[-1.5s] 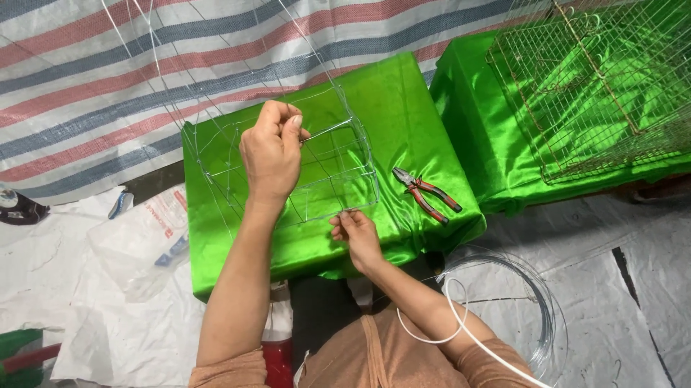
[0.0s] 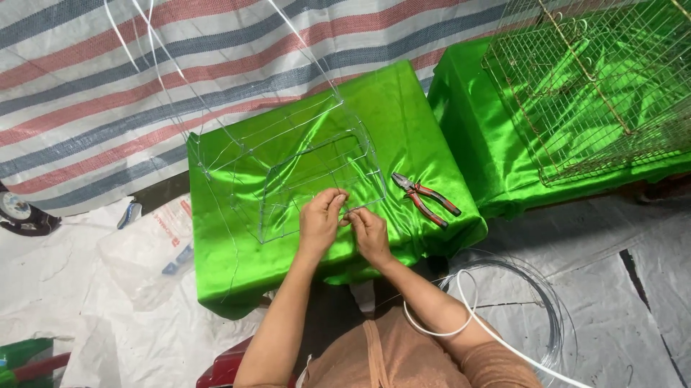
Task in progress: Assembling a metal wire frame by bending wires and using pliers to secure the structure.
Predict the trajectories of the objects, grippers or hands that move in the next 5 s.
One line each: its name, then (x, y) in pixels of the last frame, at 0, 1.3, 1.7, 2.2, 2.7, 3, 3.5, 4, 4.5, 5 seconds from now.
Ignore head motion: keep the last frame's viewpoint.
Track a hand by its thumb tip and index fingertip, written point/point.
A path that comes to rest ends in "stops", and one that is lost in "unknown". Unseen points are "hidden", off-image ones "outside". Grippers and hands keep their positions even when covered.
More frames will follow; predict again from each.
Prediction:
silver wire frame: (302, 172) (301, 175) (299, 175) (303, 174) (312, 174) (316, 178) (314, 178) (313, 180) (305, 178) (291, 185)
left hand: (343, 198)/(349, 197) (353, 198)/(355, 201) (351, 200)/(352, 202) (355, 203)/(357, 204) (361, 207)/(363, 210) (366, 211)/(367, 214) (367, 210)/(368, 215) (367, 213)/(368, 212) (359, 217)/(359, 221) (340, 246)/(338, 237)
right hand: (348, 213)/(342, 219) (350, 207)/(370, 202) (348, 205)/(367, 208) (360, 207)/(369, 207) (362, 216)/(359, 213) (364, 213)/(361, 213) (360, 218)/(356, 217) (354, 222)/(351, 218) (375, 235)/(372, 222) (365, 221)/(355, 199)

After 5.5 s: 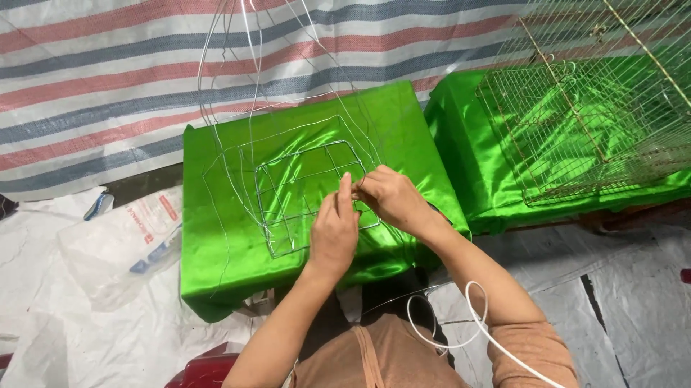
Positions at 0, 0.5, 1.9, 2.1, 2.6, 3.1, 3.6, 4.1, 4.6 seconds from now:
left hand: (355, 212)/(346, 179) (350, 201)/(353, 192) (346, 208)/(340, 182) (334, 201)/(340, 181) (362, 207)/(357, 186) (365, 226)/(332, 188) (362, 223)/(351, 188) (359, 244)/(351, 219) (359, 213)/(351, 199)
right hand: (353, 192)/(359, 196) (390, 175)/(388, 175) (344, 180)/(344, 186) (360, 177)/(351, 178) (357, 173)/(354, 158) (348, 182)/(348, 180) (379, 206)/(378, 202) (366, 200)/(376, 213) (373, 235)/(382, 242)

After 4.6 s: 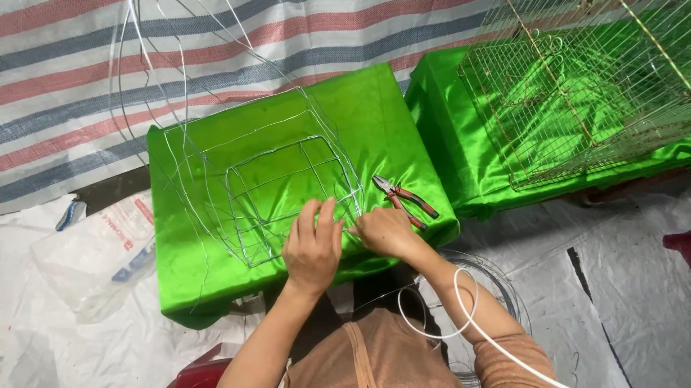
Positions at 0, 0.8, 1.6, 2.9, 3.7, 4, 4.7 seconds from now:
silver wire frame: (275, 181) (285, 178) (287, 175) (294, 174) (290, 169) (293, 169) (277, 174)
left hand: (340, 216)/(330, 202) (332, 201)/(332, 198) (338, 201)/(329, 173) (334, 194)/(328, 206) (331, 196)/(329, 194) (342, 214)/(325, 192) (326, 212)/(324, 207)
right hand: (358, 233)/(368, 240) (360, 221)/(374, 226) (344, 184)/(329, 176) (446, 271)/(426, 293) (387, 231)/(372, 248) (381, 238)/(366, 251) (358, 225)/(355, 247)

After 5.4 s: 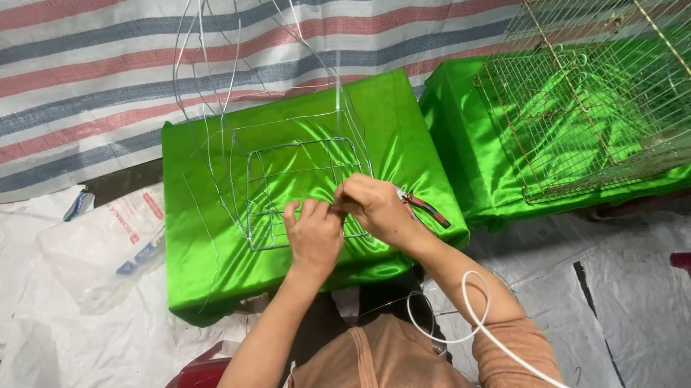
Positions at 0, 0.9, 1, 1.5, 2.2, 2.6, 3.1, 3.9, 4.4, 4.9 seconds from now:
silver wire frame: (297, 176) (299, 176) (300, 175) (301, 176) (297, 175) (300, 174) (308, 172) (302, 169) (309, 170) (311, 172)
red and black pliers: (419, 206) (408, 201) (408, 202) (436, 226) (389, 197) (389, 198) (392, 196) (378, 191) (416, 196) (407, 201)
left hand: (330, 217)/(336, 217) (340, 202)/(340, 190) (339, 200)/(339, 191) (343, 194)/(344, 193) (347, 193)/(339, 200) (345, 193)/(337, 202) (342, 191)/(339, 203) (335, 182)/(340, 192) (328, 165)/(339, 165) (331, 165)/(330, 153)
right hand: (334, 202)/(341, 205) (405, 217)/(415, 209) (405, 218)/(415, 211) (433, 250)/(432, 238) (404, 209)/(393, 200) (425, 201)/(395, 194) (424, 199)/(398, 188) (395, 187)/(383, 174) (413, 218)/(422, 210) (332, 204)/(340, 179)

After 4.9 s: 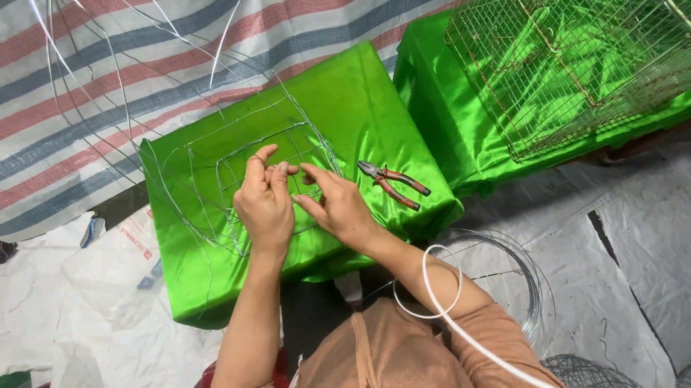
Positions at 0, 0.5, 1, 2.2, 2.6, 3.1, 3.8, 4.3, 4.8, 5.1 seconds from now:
silver wire frame: (266, 170) (263, 171) (264, 178) (253, 189) (253, 186) (241, 197) (247, 188) (251, 184) (257, 182) (257, 182)
left hand: (280, 161)/(279, 149) (274, 155)/(278, 148) (264, 228)/(220, 187) (205, 233)/(200, 223) (210, 225)/(214, 218) (197, 246)/(186, 230) (308, 194)/(291, 171) (316, 192)/(310, 182) (311, 193)/(310, 187) (315, 193)/(309, 180)
right hand: (298, 199)/(302, 171) (287, 192)/(285, 194) (350, 190)/(340, 178) (269, 207)/(279, 208) (263, 205)/(273, 205) (262, 211)/(247, 202) (259, 105)/(247, 94) (212, 116)/(181, 102) (201, 114)/(193, 105) (207, 114)/(190, 106)

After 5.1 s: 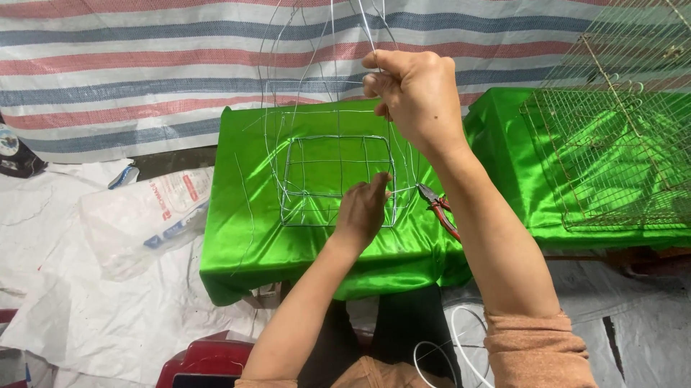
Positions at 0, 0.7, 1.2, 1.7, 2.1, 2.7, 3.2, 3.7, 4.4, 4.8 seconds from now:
left hand: (385, 192)/(386, 178) (383, 191)/(378, 168) (305, 219)/(298, 195) (291, 228)/(276, 217) (325, 227)/(321, 212) (332, 224)/(338, 222) (330, 226)/(336, 222) (325, 229)/(331, 223) (326, 231)/(332, 229) (332, 227)/(335, 219)
right hand: (370, 77)/(360, 66) (343, 71)/(354, 50) (470, 174)/(464, 164) (418, 229)/(414, 221) (348, 227)/(346, 215) (349, 219)/(347, 210) (343, 211)/(338, 211) (342, 213)/(340, 212) (334, 213)/(343, 218) (332, 221)/(330, 217)

